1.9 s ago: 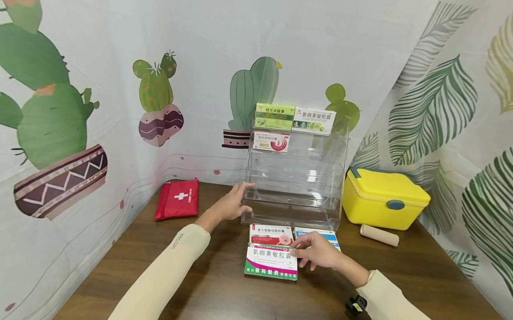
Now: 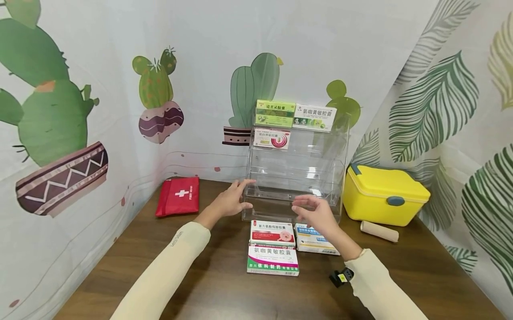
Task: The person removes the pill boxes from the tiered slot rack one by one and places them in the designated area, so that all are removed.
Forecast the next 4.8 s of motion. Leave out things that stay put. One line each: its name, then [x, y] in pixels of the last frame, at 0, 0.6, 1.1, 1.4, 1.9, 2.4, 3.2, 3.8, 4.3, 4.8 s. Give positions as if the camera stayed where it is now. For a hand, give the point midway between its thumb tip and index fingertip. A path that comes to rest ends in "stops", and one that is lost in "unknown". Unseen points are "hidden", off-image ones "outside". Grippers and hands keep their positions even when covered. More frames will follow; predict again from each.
white pill box with pink-red arcs: [272, 140] [272, 140] [272, 140] [272, 140] [272, 140] [272, 140] [271, 139] [271, 137] [275, 135] [282, 132]
right hand: [294, 204] [293, 181] [298, 169] [300, 162] [296, 145] [291, 139] [287, 137] [289, 134] [290, 124] [298, 126]

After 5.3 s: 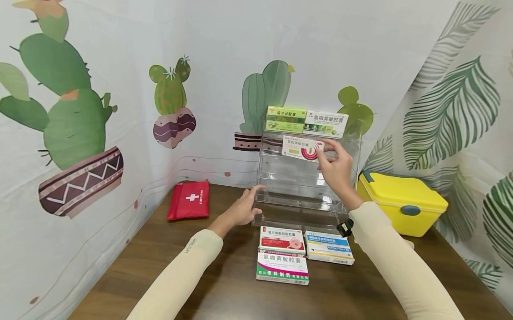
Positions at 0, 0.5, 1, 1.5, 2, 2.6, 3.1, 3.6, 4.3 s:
white pill box with pink-red arcs: [303, 148] [313, 167] [321, 189] [331, 213] [338, 229] [338, 255] [337, 266] [333, 268] [331, 271]
right hand: [321, 144] [335, 164] [346, 187] [356, 210] [362, 228] [360, 249] [357, 260] [353, 262] [351, 272]

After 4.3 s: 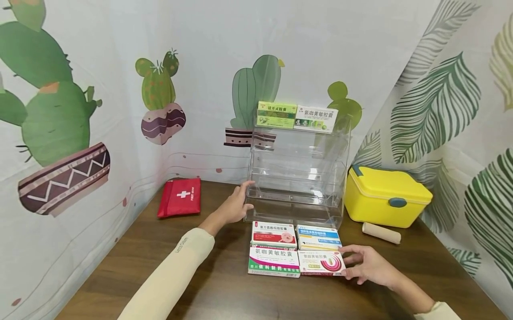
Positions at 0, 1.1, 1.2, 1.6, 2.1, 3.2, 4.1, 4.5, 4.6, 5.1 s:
right hand: [340, 263] [342, 226] [342, 221] [344, 202] [340, 177] [337, 140] [331, 120] [333, 115] stops

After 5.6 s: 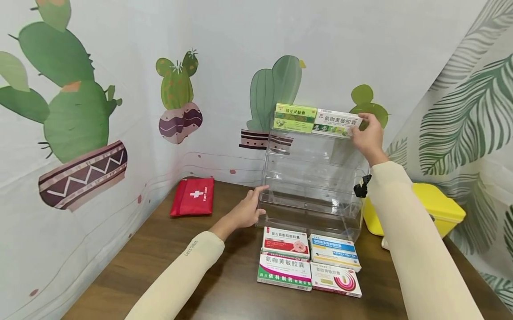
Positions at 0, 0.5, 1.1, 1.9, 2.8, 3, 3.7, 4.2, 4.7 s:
white pill box with green picture strip: [337, 124] [337, 124] [343, 111] [349, 108] [348, 121] [349, 129] [352, 164] [354, 184] [365, 207]
right hand: [358, 120] [361, 119] [367, 109] [377, 106] [380, 120] [381, 127] [384, 162] [385, 182] [395, 205]

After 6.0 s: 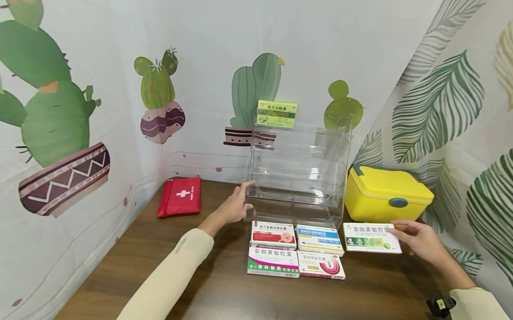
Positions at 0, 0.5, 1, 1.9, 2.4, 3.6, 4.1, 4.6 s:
white pill box with green picture strip: [372, 237] [364, 243] [358, 243] [349, 247] [345, 247] stops
red and white pill box: [273, 234] [272, 234] [267, 234] [260, 234] stops
blue, white and yellow pill box: [320, 239] [316, 239] [311, 238] [304, 238] stops
right hand: [392, 227] [380, 232] [375, 237] [369, 241] [365, 225] [329, 164] [315, 141] [301, 125]

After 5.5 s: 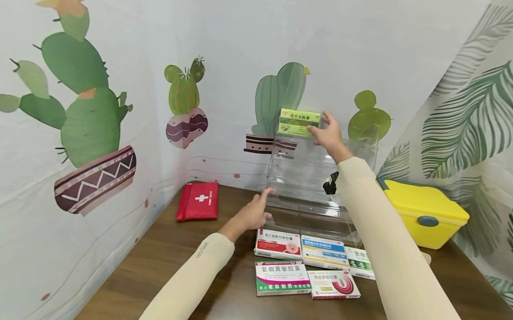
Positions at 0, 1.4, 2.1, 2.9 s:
lime green pill box: [299, 124] [308, 111] [323, 122] [332, 157]
right hand: [318, 117] [329, 103] [348, 115] [361, 152]

